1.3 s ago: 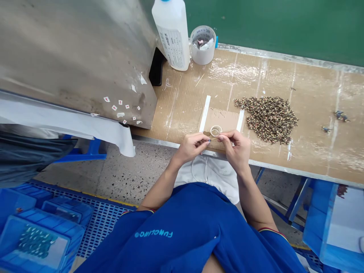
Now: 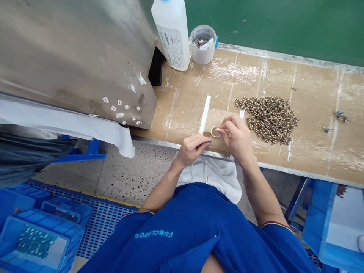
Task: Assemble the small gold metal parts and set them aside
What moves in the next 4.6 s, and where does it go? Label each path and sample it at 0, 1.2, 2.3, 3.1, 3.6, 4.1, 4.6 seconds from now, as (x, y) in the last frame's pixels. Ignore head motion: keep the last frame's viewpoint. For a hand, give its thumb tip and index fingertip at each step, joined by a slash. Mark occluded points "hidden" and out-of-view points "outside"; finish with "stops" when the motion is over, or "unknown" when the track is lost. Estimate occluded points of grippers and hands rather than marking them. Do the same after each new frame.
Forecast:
small blue-grey piece: (210, 141) (209, 138) (208, 138) (208, 139) (209, 140) (216, 147) (214, 147)
small gold metal part: hidden hidden hidden hidden (269, 141) (220, 145) (217, 146)
left hand: (209, 143)/(212, 143) (209, 140)/(210, 142) (208, 141)/(209, 143) (207, 140)/(209, 142) (208, 141)/(209, 142) (214, 147)/(211, 152) (215, 148)/(212, 151)
right hand: (216, 127)/(219, 133) (219, 131)/(219, 137) (221, 129)/(221, 133) (269, 138)/(267, 142) (270, 140)/(269, 144) (220, 146)/(220, 146) (217, 147)/(216, 148)

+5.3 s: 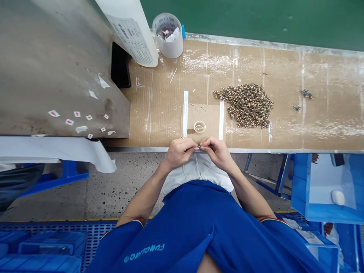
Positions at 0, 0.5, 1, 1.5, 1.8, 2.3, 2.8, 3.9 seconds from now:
small blue-grey piece: (197, 147) (199, 144) (198, 144) (198, 143) (198, 143) (196, 144) (197, 142) (247, 127)
small gold metal part: (200, 146) (201, 143) (200, 143) (200, 142) (201, 142) (198, 143) (200, 141) (250, 127)
left hand: (198, 146)/(196, 151) (200, 146)/(199, 148) (198, 143)/(196, 150) (198, 143)/(199, 147) (199, 143)/(200, 147) (197, 143)/(197, 149) (199, 144)/(200, 147) (192, 139)/(180, 150)
right hand: (199, 146)/(202, 150) (202, 145)/(201, 145) (199, 143)/(203, 147) (201, 142)/(200, 143) (201, 143)/(201, 145) (198, 144)/(201, 148) (199, 143)/(200, 143) (253, 126)/(249, 127)

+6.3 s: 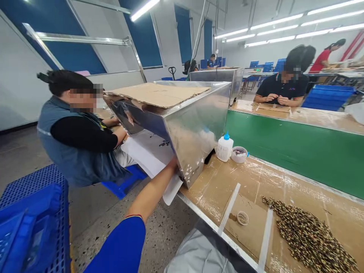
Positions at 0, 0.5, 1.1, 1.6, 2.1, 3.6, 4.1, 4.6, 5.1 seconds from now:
thin wooden glue stick: (243, 218) (243, 218) (243, 218) (243, 218) (243, 218) (247, 217) (246, 216) (261, 194) (251, 193)
small blue-grey piece: hidden hidden (173, 164) (220, 171) (222, 160) (243, 187) (242, 185) (245, 193) (246, 194)

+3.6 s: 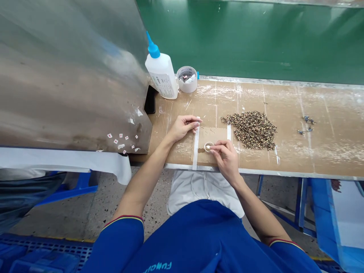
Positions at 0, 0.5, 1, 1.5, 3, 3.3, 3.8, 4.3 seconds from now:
thin wooden glue stick: (210, 147) (210, 147) (219, 121) (210, 125) (210, 146) (211, 146) (209, 126) (207, 125)
left hand: (202, 124)/(202, 123) (202, 125)/(199, 123) (204, 130)/(204, 130) stops
right hand: (211, 148)/(207, 149) (211, 145)/(208, 148) (221, 115)/(220, 118) (211, 120)/(210, 121) (212, 144)/(208, 148) (212, 143)/(210, 146) (212, 120)/(210, 121) (210, 121)/(208, 123)

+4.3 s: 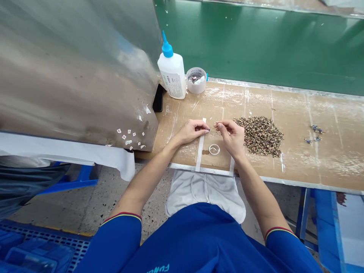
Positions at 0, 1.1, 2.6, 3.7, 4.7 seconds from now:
thin wooden glue stick: (214, 127) (215, 150) stops
small blue-grey piece: (209, 130) (208, 129) (205, 123) (207, 124) (207, 128)
small gold metal part: hidden hidden (233, 112) (210, 123) (210, 128)
left hand: (209, 132)/(209, 133) (209, 132)/(207, 131) (209, 127)/(204, 125) (208, 126)/(206, 128) (207, 130)/(206, 133)
right hand: (217, 123)/(214, 125) (220, 152)/(215, 152) (232, 112)/(231, 114) (208, 124)/(209, 125) (207, 128)/(210, 130)

